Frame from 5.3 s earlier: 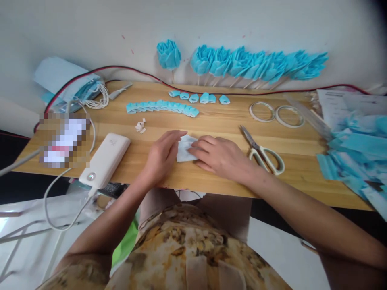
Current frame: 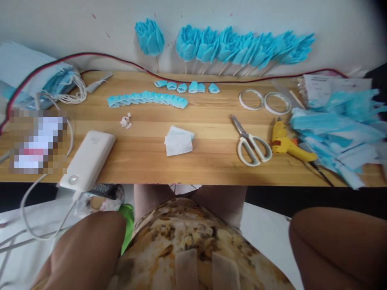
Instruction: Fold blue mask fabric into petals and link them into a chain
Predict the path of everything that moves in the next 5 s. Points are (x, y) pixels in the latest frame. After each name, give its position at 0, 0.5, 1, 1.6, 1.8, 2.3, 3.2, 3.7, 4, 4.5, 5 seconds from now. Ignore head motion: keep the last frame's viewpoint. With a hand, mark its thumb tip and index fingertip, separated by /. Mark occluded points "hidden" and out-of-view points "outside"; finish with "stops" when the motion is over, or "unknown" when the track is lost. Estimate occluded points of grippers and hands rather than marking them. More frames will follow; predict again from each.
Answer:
blue and white mask fabric square: (180, 136) (180, 136) (180, 136) (180, 136) (180, 136) (180, 136) (185, 130) (194, 120) (189, 104) (192, 108) (187, 106)
white mask fabric rectangle: (179, 144) (179, 144) (179, 144) (179, 144) (179, 144) (179, 144) (183, 136) (193, 125) (187, 110) (190, 114) (187, 113)

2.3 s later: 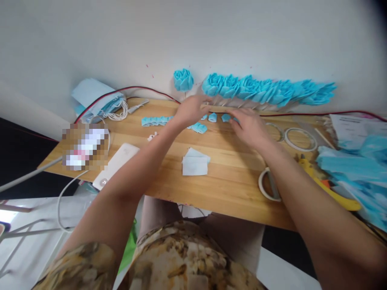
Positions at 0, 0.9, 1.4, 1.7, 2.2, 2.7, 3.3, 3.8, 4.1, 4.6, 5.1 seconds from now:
blue and white mask fabric square: (197, 158) (200, 153) (211, 145) (208, 130) (210, 134) (206, 132) (208, 129) (210, 130) (213, 130) (205, 121) (211, 134)
white mask fabric rectangle: (195, 166) (198, 158) (209, 149) (206, 135) (208, 139) (205, 138) (206, 130) (209, 131) (211, 130) (204, 122) (210, 134)
blue mask fabric piece: hidden hidden hidden hidden hidden hidden (217, 130) (236, 120) (240, 117) (246, 120) (225, 141)
left hand: (207, 108)/(211, 102) (207, 129)/(213, 130) (214, 139)/(211, 139) (205, 126)/(202, 129) (205, 126)/(199, 130) (201, 123)/(195, 128) (202, 125)/(203, 126) (205, 127)/(203, 131) (207, 127)/(202, 133) (199, 117)/(194, 123) (209, 126)/(201, 134)
right hand: (229, 120)/(223, 113) (209, 149)/(211, 149) (222, 132)/(220, 133) (227, 127)/(222, 135) (213, 144)/(216, 144) (221, 136)/(219, 126) (221, 133)/(221, 135) (240, 122)/(240, 129) (245, 121)/(246, 128) (254, 116)/(254, 121) (220, 140)/(217, 135)

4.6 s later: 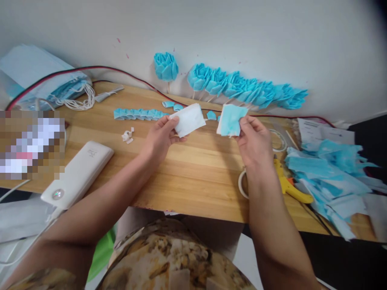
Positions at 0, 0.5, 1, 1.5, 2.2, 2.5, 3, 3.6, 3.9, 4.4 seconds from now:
blue and white mask fabric square: (189, 119) (196, 134) (201, 138) (200, 141) (206, 129) (213, 120) (233, 120) (210, 133) (201, 130) (200, 126)
white mask fabric rectangle: (188, 121) (194, 135) hidden hidden (191, 129) (189, 117) (190, 130) (188, 166) stops
blue mask fabric piece: (232, 121) (211, 145) (210, 151) stops
left hand: (183, 114)/(177, 121) (194, 125)/(184, 133) (195, 123)/(192, 133) (200, 137)/(199, 137) (187, 125)/(184, 128) (181, 116)/(175, 120) (184, 123)/(179, 126) (198, 125)/(200, 136) (204, 136)/(192, 143) (196, 130)/(185, 142)
right hand: (239, 118)/(238, 122) (205, 142)/(202, 136) (207, 133)/(206, 138) (201, 137)/(202, 138) (211, 132)/(213, 136) (218, 126)/(221, 132) (243, 123)/(244, 125) (221, 128)/(220, 132) (217, 127)/(209, 130) (202, 135)/(205, 147)

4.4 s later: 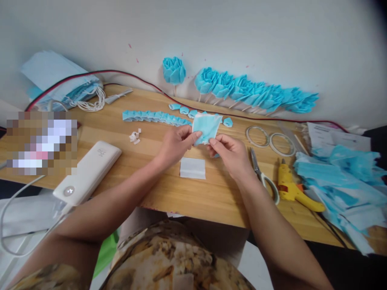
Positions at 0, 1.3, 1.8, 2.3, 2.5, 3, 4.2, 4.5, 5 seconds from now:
blue and white mask fabric square: (206, 128) (209, 134) (205, 131) (211, 141) (211, 142) (210, 142) (202, 135) stops
left hand: (202, 132)/(191, 144) (203, 138)/(191, 148) (204, 134)/(192, 144) (206, 130)/(201, 142) (207, 138)/(201, 143) (207, 130)/(200, 142) (201, 141)/(201, 149) stops
right hand: (208, 138)/(211, 150) (205, 148)/(203, 139) (218, 137)/(206, 134) (216, 134)/(219, 145) (216, 133)/(220, 144) (215, 132)/(222, 146) (203, 143)/(205, 143) (207, 141)/(206, 145) (207, 142)/(204, 145)

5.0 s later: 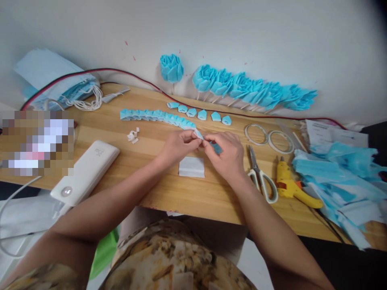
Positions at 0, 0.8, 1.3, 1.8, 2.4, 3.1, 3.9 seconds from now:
blue and white mask fabric square: (199, 135) (205, 141) (202, 132) (209, 132) (208, 139) (205, 136) (208, 135)
left hand: (201, 141)/(200, 144) (201, 146)/(200, 149) (199, 145)/(205, 142) (208, 136)/(204, 133) (201, 134)/(195, 145) (201, 138)/(199, 134) (210, 142)/(207, 144)
right hand: (206, 141)/(203, 143) (215, 138)/(211, 143) (210, 140)/(208, 141) (213, 135)/(215, 137) (208, 136)/(211, 138) (206, 138)/(210, 140) (210, 135)/(212, 134)

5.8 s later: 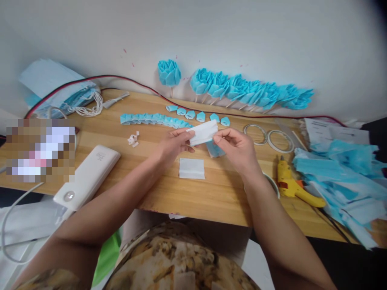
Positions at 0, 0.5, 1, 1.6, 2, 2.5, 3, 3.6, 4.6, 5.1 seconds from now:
blue and white mask fabric square: (203, 133) (203, 133) (201, 135) (205, 130) (205, 137) (209, 137) (207, 137) (207, 136) (209, 146) (199, 131)
left hand: (198, 132)/(198, 137) (209, 143)/(200, 131) (198, 139)/(195, 126) (205, 136)/(201, 143) (205, 141)/(196, 150) (210, 141)/(201, 152) (210, 143)/(201, 152) (210, 141)/(198, 147) (210, 142)/(198, 153) (197, 129)/(192, 139)
right hand: (212, 137)/(213, 140) (213, 136)/(215, 132) (205, 142)/(204, 128) (202, 142)/(207, 134) (210, 135)/(208, 136) (208, 139)/(211, 139) (206, 140)/(210, 141) (199, 149)/(203, 131) (213, 131)/(213, 141) (202, 150)/(197, 129)

